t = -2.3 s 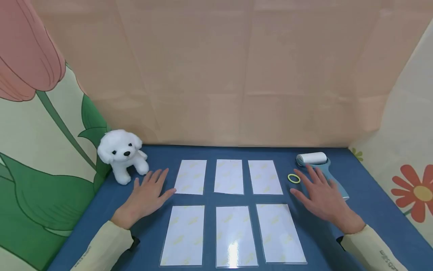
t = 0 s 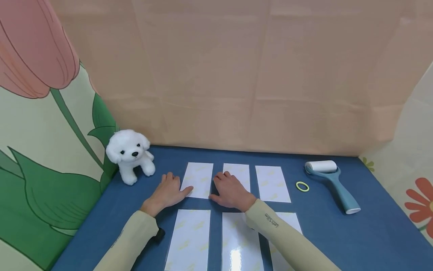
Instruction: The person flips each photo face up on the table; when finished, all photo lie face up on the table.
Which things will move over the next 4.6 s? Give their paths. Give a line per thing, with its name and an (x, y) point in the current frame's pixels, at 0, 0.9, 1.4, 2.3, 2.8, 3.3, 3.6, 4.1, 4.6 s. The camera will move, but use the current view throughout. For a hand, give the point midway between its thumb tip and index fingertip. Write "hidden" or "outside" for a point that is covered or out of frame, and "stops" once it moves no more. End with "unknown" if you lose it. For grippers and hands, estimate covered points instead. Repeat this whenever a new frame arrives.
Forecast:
green forest photo: (198, 180) (197, 179) (204, 173) (216, 175) (217, 168) (215, 168) (214, 169) (211, 167) (205, 171)
left hand: (182, 188) (183, 181) (194, 166) (210, 173) (207, 174) (202, 176) (201, 175) (198, 175) (194, 180)
right hand: (209, 189) (206, 189) (207, 186) (217, 168) (224, 166) (226, 168) (224, 174) (221, 178) (214, 181)

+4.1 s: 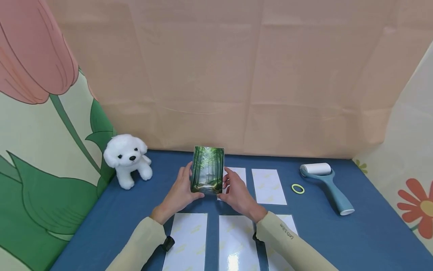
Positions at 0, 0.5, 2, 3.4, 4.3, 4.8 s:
green forest photo: (208, 170) (202, 174) (198, 180) stops
left hand: (195, 178) (191, 183) (186, 191) (190, 185) (212, 188) (215, 191)
right hand: (218, 181) (211, 184) (202, 196) (209, 183) (244, 186) (247, 190)

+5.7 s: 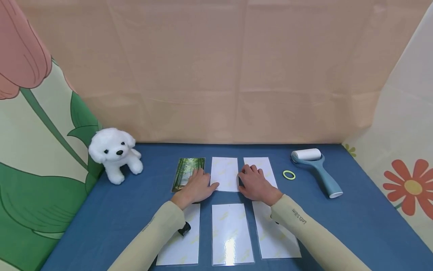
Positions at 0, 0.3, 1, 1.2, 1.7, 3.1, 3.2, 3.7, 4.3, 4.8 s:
sunset photo: (225, 174) (224, 173) (233, 166) (237, 166) (244, 167) (231, 163) (230, 164) (227, 166) (224, 174) (225, 173)
left hand: (211, 183) (211, 181) (225, 161) (230, 164) (237, 169) (218, 174) (217, 174) (215, 177) (213, 187) (214, 191)
right hand: (236, 183) (235, 183) (232, 166) (234, 163) (243, 161) (242, 171) (239, 173) (236, 180) (235, 185) (235, 185)

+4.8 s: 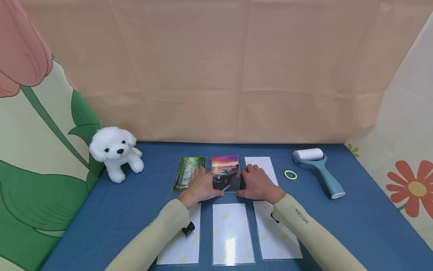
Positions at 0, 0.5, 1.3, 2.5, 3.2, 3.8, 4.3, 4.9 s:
penguin photo: (262, 171) (262, 171) (262, 171) (262, 171) (263, 169) (273, 166) (277, 166) (273, 158)
left hand: (215, 190) (214, 192) (234, 178) (254, 182) (250, 166) (270, 174) (279, 186) (267, 178)
right hand: (236, 185) (236, 185) (248, 174) (271, 186) (267, 183) (273, 165) (277, 165) (278, 159)

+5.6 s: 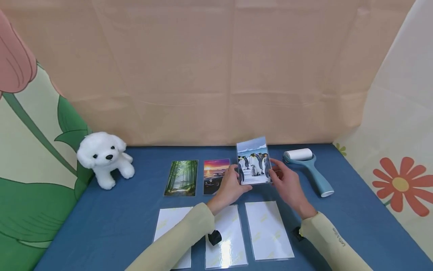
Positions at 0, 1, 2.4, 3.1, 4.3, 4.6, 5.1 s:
penguin photo: (254, 161) (251, 167) (250, 174) stops
left hand: (242, 175) (238, 181) (240, 187) (237, 183) (219, 201) (213, 209) (194, 222)
right hand: (266, 165) (261, 178) (261, 185) (259, 184) (233, 204) (227, 212) (211, 225)

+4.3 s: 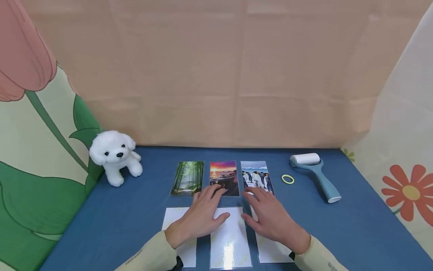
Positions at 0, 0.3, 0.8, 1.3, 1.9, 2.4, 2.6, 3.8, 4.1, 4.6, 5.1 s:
zebra photo: (179, 236) (179, 236) (179, 236) (179, 236) (179, 236) (179, 236) (179, 236) (191, 228) (196, 234) (206, 226) (204, 218)
left hand: (225, 202) (219, 209) (200, 221) (181, 228) (163, 238) (162, 238) (162, 237) (185, 217) (192, 221) (198, 224) (194, 224)
right hand: (239, 205) (232, 213) (216, 225) (199, 242) (190, 250) (189, 250) (189, 250) (195, 215) (198, 215) (212, 211) (216, 208)

